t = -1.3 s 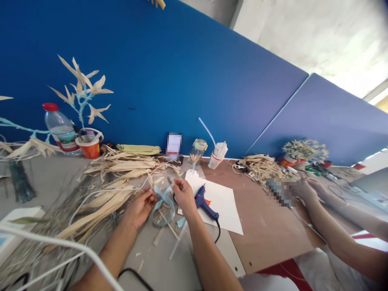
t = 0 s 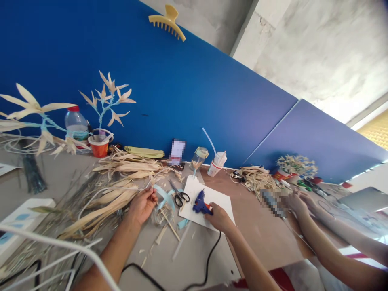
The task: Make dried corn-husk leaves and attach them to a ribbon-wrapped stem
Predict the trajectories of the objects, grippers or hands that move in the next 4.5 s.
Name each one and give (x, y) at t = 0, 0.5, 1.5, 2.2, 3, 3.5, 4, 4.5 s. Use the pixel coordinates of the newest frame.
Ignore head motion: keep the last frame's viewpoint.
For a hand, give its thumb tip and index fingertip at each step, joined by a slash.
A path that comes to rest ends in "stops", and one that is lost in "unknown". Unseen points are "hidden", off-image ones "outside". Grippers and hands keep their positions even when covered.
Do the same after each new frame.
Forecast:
blue hot glue gun: (201, 205) (230, 196) (181, 193) (180, 194) (180, 194) stops
light blue ribbon: (163, 199) (164, 198) (164, 206) (162, 209) stops
right hand: (208, 215)/(208, 206) (221, 202)/(217, 195) (176, 206)/(174, 200) (172, 207)/(172, 203) (171, 206)/(174, 204) stops

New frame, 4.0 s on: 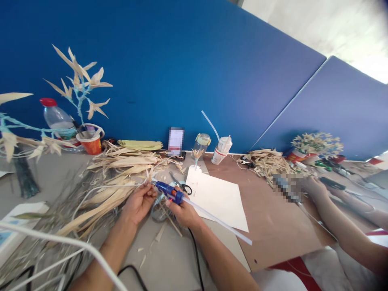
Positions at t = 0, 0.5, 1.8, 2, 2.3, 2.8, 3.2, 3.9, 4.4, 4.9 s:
blue hot glue gun: (171, 193) (171, 193) (206, 189) (204, 191) stops
wire stem with corn-husk leaves: (150, 179) (150, 179) (150, 179) (150, 179) (154, 179) (156, 181) (158, 181) (160, 181) (166, 182) (163, 183)
light blue ribbon: (159, 207) (159, 207) (161, 195) (160, 195) (163, 196) (163, 202) (163, 205) (161, 209) (161, 208) (159, 210)
left hand: (153, 185)/(148, 185) (153, 185)/(148, 185) (153, 186)/(148, 186) (153, 186)/(148, 185) (157, 188)/(153, 187) (158, 187)/(154, 185) (160, 187)/(157, 186) (159, 186)/(157, 183) (159, 189)/(160, 185) (159, 184)/(161, 182)
right hand: (168, 201)/(171, 201) (168, 201)/(171, 202) (208, 196)/(208, 191) (209, 200)/(208, 192) (188, 181)/(180, 177) (161, 189)/(160, 187) (161, 187)/(161, 188) stops

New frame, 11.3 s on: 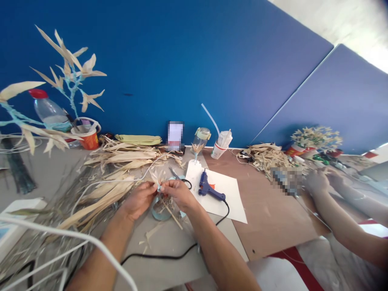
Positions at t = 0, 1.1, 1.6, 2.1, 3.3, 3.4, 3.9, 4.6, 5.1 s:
blue hot glue gun: (206, 188) (206, 188) (206, 188) (206, 188) (207, 185) (213, 182) (192, 196) (181, 202) (182, 201)
light blue ribbon: (159, 205) (161, 207) (165, 210) (166, 208) (168, 193) (166, 192) (167, 194) stops
right hand: (159, 188)/(162, 191) (160, 192)/(164, 194) (165, 192)/(166, 195) (166, 192)/(168, 193) (215, 194)/(210, 183) (218, 190)/(215, 181) (189, 205)/(187, 205) (176, 210)/(176, 207) (176, 208)/(178, 210)

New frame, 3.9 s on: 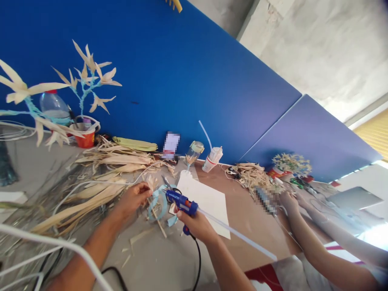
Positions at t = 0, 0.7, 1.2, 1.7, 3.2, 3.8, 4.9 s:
blue hot glue gun: (182, 203) (171, 208) (172, 207) (173, 205) (201, 206) stops
wire stem with corn-husk leaves: (150, 184) (151, 186) (151, 185) (151, 184) (153, 186) (155, 190) (153, 187)
light blue ribbon: (158, 200) (155, 201) (155, 201) (156, 200) (160, 201) (163, 211) (156, 203)
right hand: (178, 212)/(176, 212) (166, 216)/(164, 214) (166, 215)/(166, 217) (166, 214)/(167, 218) (203, 202)/(199, 195) (156, 201)/(156, 198) (148, 204)/(149, 201)

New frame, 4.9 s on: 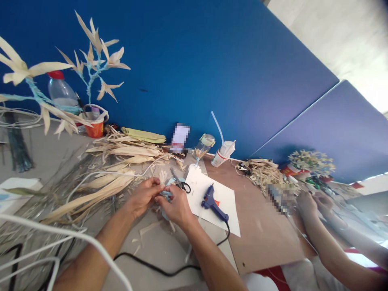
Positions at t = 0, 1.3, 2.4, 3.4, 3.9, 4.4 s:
light blue ribbon: (166, 196) (168, 200) (168, 202) (168, 210) stops
left hand: (167, 186)/(160, 185) (168, 190)/(166, 192) (170, 192)/(162, 196) (168, 187)/(158, 191) (167, 187)/(166, 190) (168, 187)/(159, 194)
right hand: (158, 197)/(159, 194) (172, 186)/(170, 189) (175, 187)/(168, 201) (160, 200)/(160, 202) (162, 196)/(167, 197) (161, 199)/(164, 199)

